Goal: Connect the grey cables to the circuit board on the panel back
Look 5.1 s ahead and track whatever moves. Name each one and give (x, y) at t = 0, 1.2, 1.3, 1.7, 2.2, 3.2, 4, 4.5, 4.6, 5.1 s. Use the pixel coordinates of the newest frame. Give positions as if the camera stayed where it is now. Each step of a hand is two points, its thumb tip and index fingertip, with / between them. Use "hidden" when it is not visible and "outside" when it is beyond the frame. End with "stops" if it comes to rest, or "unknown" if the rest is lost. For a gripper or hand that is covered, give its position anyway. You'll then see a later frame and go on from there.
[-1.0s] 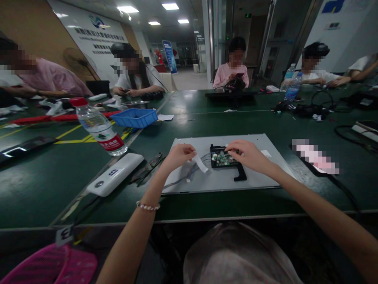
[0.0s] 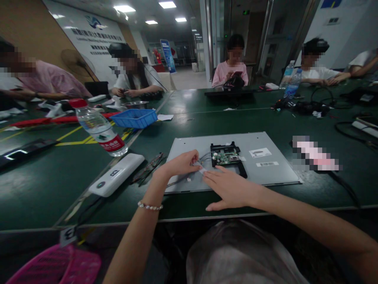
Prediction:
long white tape strip: (201, 169) (199, 166) (199, 166) (196, 160) (186, 161) (187, 158) (188, 158) hidden hidden hidden
left hand: (200, 168)/(198, 162) (203, 181)/(206, 167) (203, 180)/(207, 168) (197, 169)/(201, 171) (184, 172)/(185, 166) (199, 180)/(195, 166) (198, 180)/(196, 167) (220, 157)/(217, 137) (223, 156)/(220, 136) (219, 160)/(217, 139)
right hand: (207, 211)/(202, 180) (211, 202)/(205, 184) (213, 200)/(206, 184) (215, 197)/(208, 186) (245, 165)/(239, 158) (258, 147)/(257, 144) (235, 138)/(231, 139) stops

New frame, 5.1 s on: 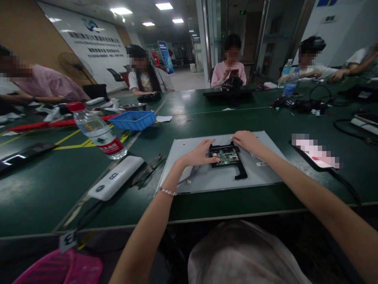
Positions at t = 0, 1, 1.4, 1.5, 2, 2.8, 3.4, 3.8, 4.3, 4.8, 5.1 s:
short white tape piece: hidden hidden hidden hidden hidden (249, 148) (249, 149) (243, 151) (244, 156) stops
left hand: (219, 161)/(217, 140) (219, 167)/(219, 141) (219, 167)/(219, 142) (219, 167)/(219, 141) (209, 147)/(209, 135) (224, 153)/(226, 144) (231, 158)/(234, 149) (237, 159)/(241, 149) (237, 162)/(245, 157) (237, 163)/(245, 159) (236, 164)/(243, 160)
right hand: (234, 139)/(233, 140) (229, 145)/(229, 146) (229, 145)/(227, 147) (229, 145)/(227, 146) (235, 138)/(231, 139) (253, 148)/(247, 146) (250, 147)/(249, 149) (244, 149)/(240, 148) (246, 156)/(244, 155) (245, 159)/(245, 157) (246, 159)/(244, 160)

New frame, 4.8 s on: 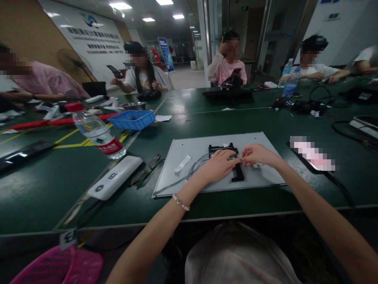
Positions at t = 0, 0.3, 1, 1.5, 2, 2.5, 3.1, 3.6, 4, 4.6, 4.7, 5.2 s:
long white tape strip: (182, 164) (182, 164) (182, 164) (188, 156) (182, 166) (196, 170) (197, 173) (198, 175) (197, 172) stops
short white tape piece: (241, 159) (240, 160) (241, 159) (241, 159) (241, 159) (241, 159) (241, 159) (241, 159) (241, 159) (241, 158) (241, 158) (249, 153)
left hand: (234, 165)/(242, 161) (233, 166)/(240, 163) (234, 164)/(241, 155) (193, 157)/(197, 150) (187, 159)/(187, 159) (190, 161)/(189, 161) (198, 174)/(199, 172) (203, 179)/(197, 167) (202, 177)/(195, 168) (201, 168)/(198, 156) (196, 161)/(192, 149) (189, 163)/(190, 162)
right hand: (242, 161)/(243, 159) (243, 162)/(242, 162) (243, 155)/(242, 158) (241, 153)/(240, 156) (241, 153)/(240, 157) (241, 154)/(239, 157) (242, 154)/(241, 158) (242, 153)/(241, 156) (243, 152)/(242, 156) (244, 155)/(241, 155) (242, 159)/(239, 157) (249, 154)/(248, 151)

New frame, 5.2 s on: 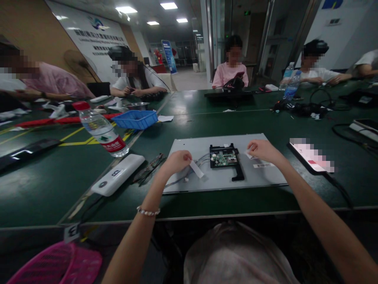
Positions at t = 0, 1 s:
long white tape strip: (197, 169) (190, 158)
left hand: (190, 161)/(192, 161) (183, 151)/(186, 152)

